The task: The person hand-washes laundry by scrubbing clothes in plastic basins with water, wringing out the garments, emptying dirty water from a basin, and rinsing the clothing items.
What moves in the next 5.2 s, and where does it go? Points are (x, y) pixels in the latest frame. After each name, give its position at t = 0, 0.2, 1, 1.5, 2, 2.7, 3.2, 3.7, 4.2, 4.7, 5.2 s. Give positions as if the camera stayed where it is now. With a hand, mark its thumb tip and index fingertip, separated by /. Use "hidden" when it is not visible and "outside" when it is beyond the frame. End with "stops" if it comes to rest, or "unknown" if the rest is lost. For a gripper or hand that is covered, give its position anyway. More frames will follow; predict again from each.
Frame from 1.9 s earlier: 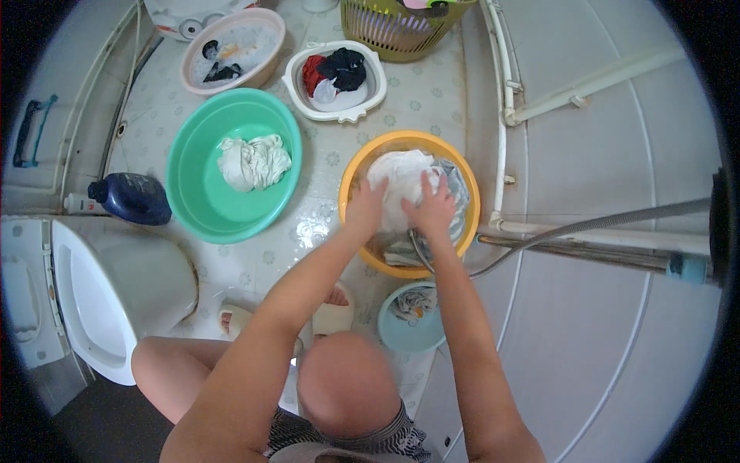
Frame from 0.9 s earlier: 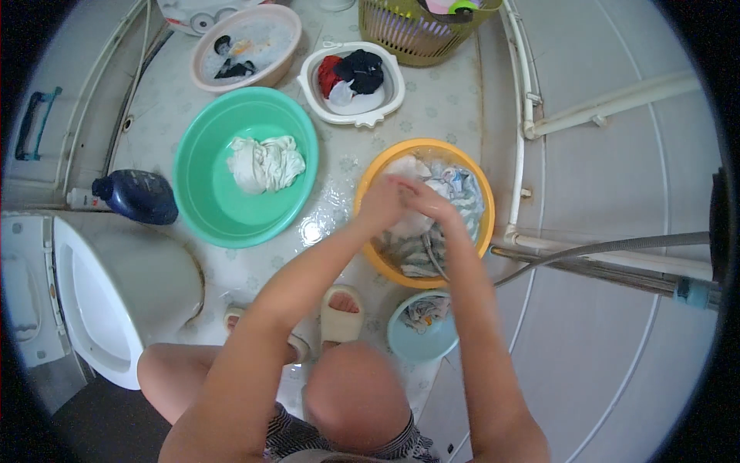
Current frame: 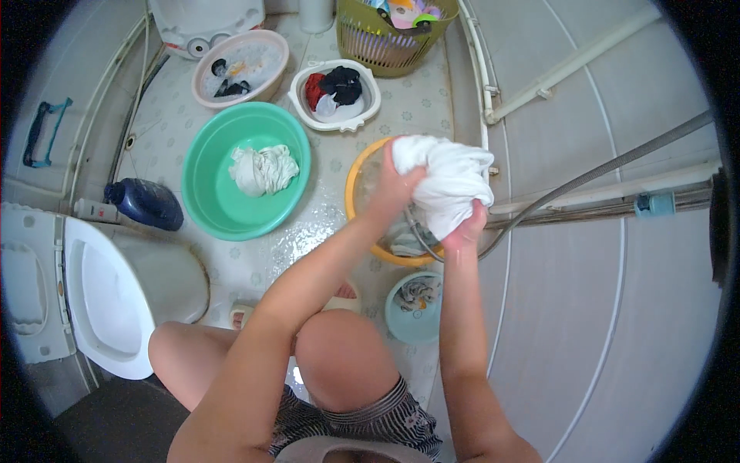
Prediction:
white garment: (445, 179) (447, 183) (249, 179) (267, 212) stops
small white garment with pink trim: hidden hidden (413, 170) (392, 173) (396, 151) (377, 191) (275, 184) stops
green plastic basin: (246, 171) (246, 171) (246, 171) (246, 171) (246, 171) (246, 171) (243, 169) (262, 196) (259, 190) (253, 188) (259, 184)
shower head with metal hose: hidden hidden hidden hidden (396, 188) (398, 177) (400, 171) (264, 168) (242, 183) (246, 175) (246, 175)
green and white striped towel: (407, 237) (407, 237) (407, 237) (407, 237) (407, 237) (407, 237) (407, 237) (407, 237) (407, 237) (407, 237) (400, 211)
left hand: (421, 166)/(415, 144) (448, 205)/(450, 187) (290, 183)/(277, 157) (320, 200)/(313, 185) (366, 165)/(372, 174) (382, 185)/(378, 185) (281, 220)/(275, 210) (309, 245)/(309, 232) (295, 250)/(295, 238) (297, 245)/(288, 230) (389, 237)/(389, 220)
right hand: (480, 188)/(460, 162) (458, 172)/(441, 163) (403, 188)/(405, 174) (380, 180)/(386, 173) (422, 145)/(419, 139) (394, 182)/(382, 184) (409, 204)/(420, 201) (316, 200)/(323, 195) (290, 178)/(291, 171) (314, 189)/(309, 173) (408, 172)/(413, 162)

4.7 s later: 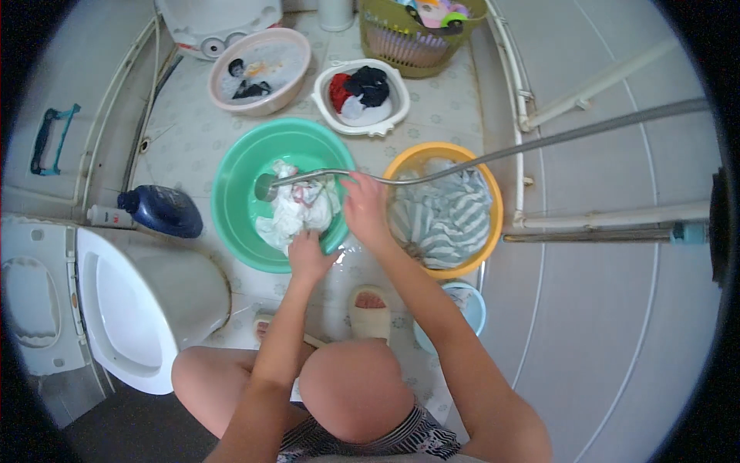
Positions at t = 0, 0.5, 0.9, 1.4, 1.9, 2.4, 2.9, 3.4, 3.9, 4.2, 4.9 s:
light blue drawstring garment: (453, 177) (461, 178) (449, 185) (445, 203) (460, 181) (500, 226) (470, 230) (373, 209) (260, 199) stops
green and white striped towel: (445, 222) (442, 220) (437, 209) (445, 201) (445, 201) (445, 201) (445, 201) (445, 201) (442, 212) (483, 226) (450, 218)
left hand: (330, 255)/(320, 239) (424, 248)/(425, 230) (422, 251)/(424, 232) (416, 240)/(414, 229) (412, 246)/(411, 240) (486, 241)/(486, 216) (469, 282)/(483, 274) (364, 273)/(388, 256) (341, 256)/(344, 232) (412, 248)/(417, 221) (407, 222)/(422, 199)
right hand: (350, 198)/(345, 182) (445, 181)/(450, 170) (443, 195)/(449, 185) (430, 226)/(441, 205) (443, 207)/(446, 202) (533, 222)/(518, 208) (475, 214)/(462, 205) (383, 202)/(381, 181) (452, 248)/(457, 233) (534, 226)/(539, 206) (474, 213)/(486, 190)

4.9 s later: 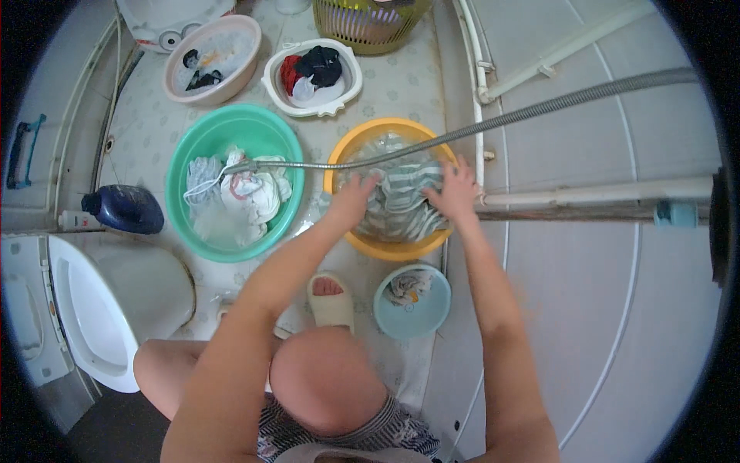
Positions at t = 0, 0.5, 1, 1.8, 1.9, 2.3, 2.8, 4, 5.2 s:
green and white striped towel: (399, 197) (391, 187) (392, 180) (403, 193) (405, 190) (402, 182) (394, 189) (392, 194) (459, 220)
left hand: (359, 203)/(373, 178) (375, 209)/(380, 199) (416, 218)/(410, 212) (431, 236)/(438, 217) (436, 246)/(444, 226) (390, 210)/(391, 195) (399, 197)/(404, 182) (399, 178)/(392, 172) (474, 249)/(457, 163)
right hand: (428, 190)/(441, 166) (404, 191)/(412, 188) (431, 193)/(417, 184) (459, 182)/(430, 177) (461, 181)/(433, 175) (406, 208)/(413, 199) (427, 203)/(411, 207) (406, 179)/(415, 173) (441, 158)/(448, 150)

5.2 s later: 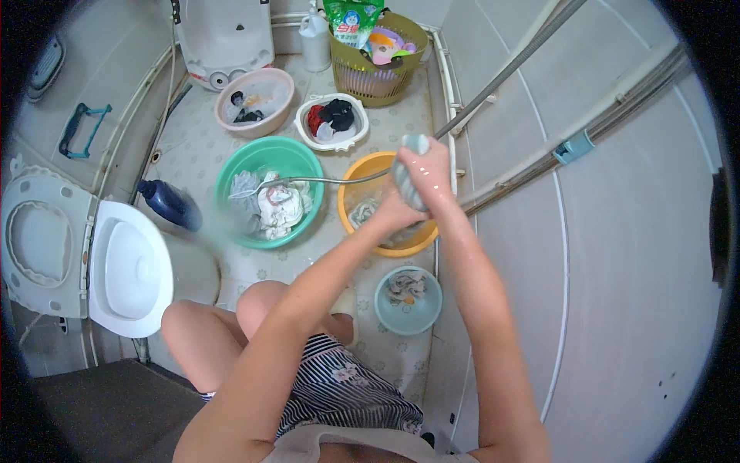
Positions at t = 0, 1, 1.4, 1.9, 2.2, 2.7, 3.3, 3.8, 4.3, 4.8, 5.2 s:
green and white striped towel: (408, 174) (423, 156) (430, 152) (372, 152) (353, 176) (377, 173) (303, 177) (335, 180) (351, 176) (351, 178) (359, 171)
left hand: (437, 218)/(421, 162) (432, 172)/(425, 152) (409, 216)/(388, 168) (409, 199)/(402, 176) (405, 166)/(401, 172) (421, 191)/(415, 185) (348, 167)/(350, 168) (387, 174)/(386, 180) (409, 201)/(381, 175) (410, 180)/(397, 172) (417, 173)/(414, 162)
right hand: (402, 150)/(408, 149) (387, 186)/(410, 168) (418, 167)/(433, 158) (376, 184)/(386, 163) (374, 221)/(399, 176) (399, 185)/(408, 173) (338, 192)/(339, 142) (365, 205)/(388, 184) (386, 164)/(387, 157) (391, 218)/(410, 175) (405, 183)/(413, 174)

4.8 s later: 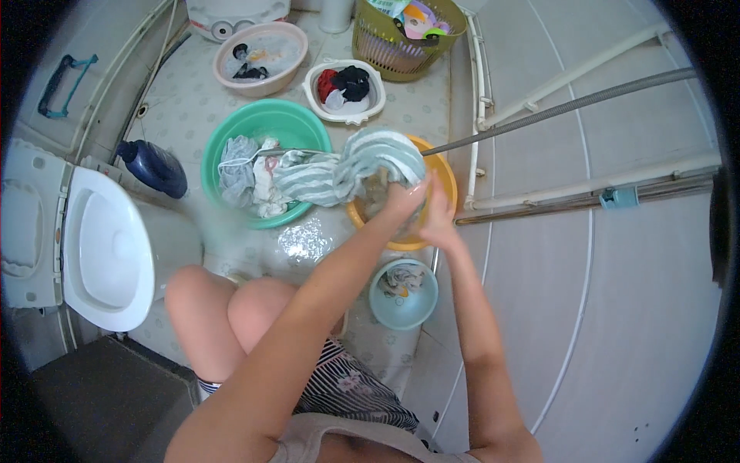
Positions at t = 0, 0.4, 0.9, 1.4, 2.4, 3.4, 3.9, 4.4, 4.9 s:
green and white striped towel: (364, 162) (374, 156) (369, 164) (372, 183) (314, 156) (328, 168) (339, 158) (346, 169) (329, 170)
left hand: (431, 175)/(415, 161) (445, 171)/(440, 157) (434, 190)/(415, 167) (459, 215)/(441, 193) (401, 160)/(396, 159) (423, 161)/(411, 149) (381, 127)/(389, 132) (434, 163)/(427, 167) (437, 190)/(426, 164)
right hand: (406, 214)/(432, 170) (423, 175)/(431, 167) (418, 159)/(423, 148) (412, 120)/(432, 121) (360, 187)/(385, 156) (406, 194)/(432, 138) (440, 171)/(446, 139) (471, 177)/(449, 163) (426, 152)/(407, 156)

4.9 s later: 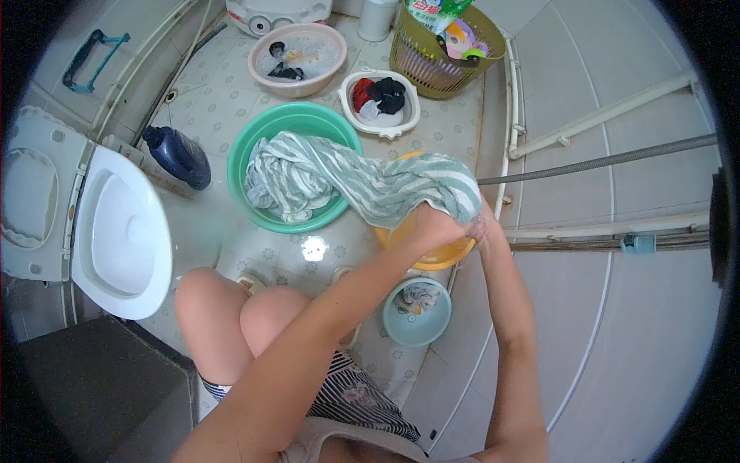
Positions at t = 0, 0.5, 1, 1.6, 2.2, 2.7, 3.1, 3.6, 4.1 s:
green and white striped towel: (364, 183) (310, 93) (286, 158) stops
white and grey collapsible basin: (379, 104) (379, 104) (379, 104) (379, 104) (379, 104) (381, 102) (377, 128) stops
small red garment: (361, 93) (361, 93) (361, 93) (361, 93) (361, 93) (361, 93) (361, 93) (359, 115) (402, 180)
small black garment: (388, 95) (388, 95) (388, 95) (388, 95) (388, 95) (388, 95) (388, 95) (385, 105) (422, 189)
left hand: (472, 219)/(463, 191) (365, 93)/(345, 77) (280, 181)/(271, 163) (334, 232)/(336, 214) (320, 227)/(325, 211) (343, 166)/(342, 157) (335, 169)/(335, 163) (330, 182)/(332, 173) (390, 196)/(392, 203)
right hand: (463, 179)/(443, 179) (413, 165)/(403, 170) (410, 211)/(409, 217) (374, 230)/(386, 206) (365, 238)/(373, 215) (371, 130)/(376, 130) (376, 135)/(390, 138) (392, 131)/(392, 120) (413, 222)/(420, 199)

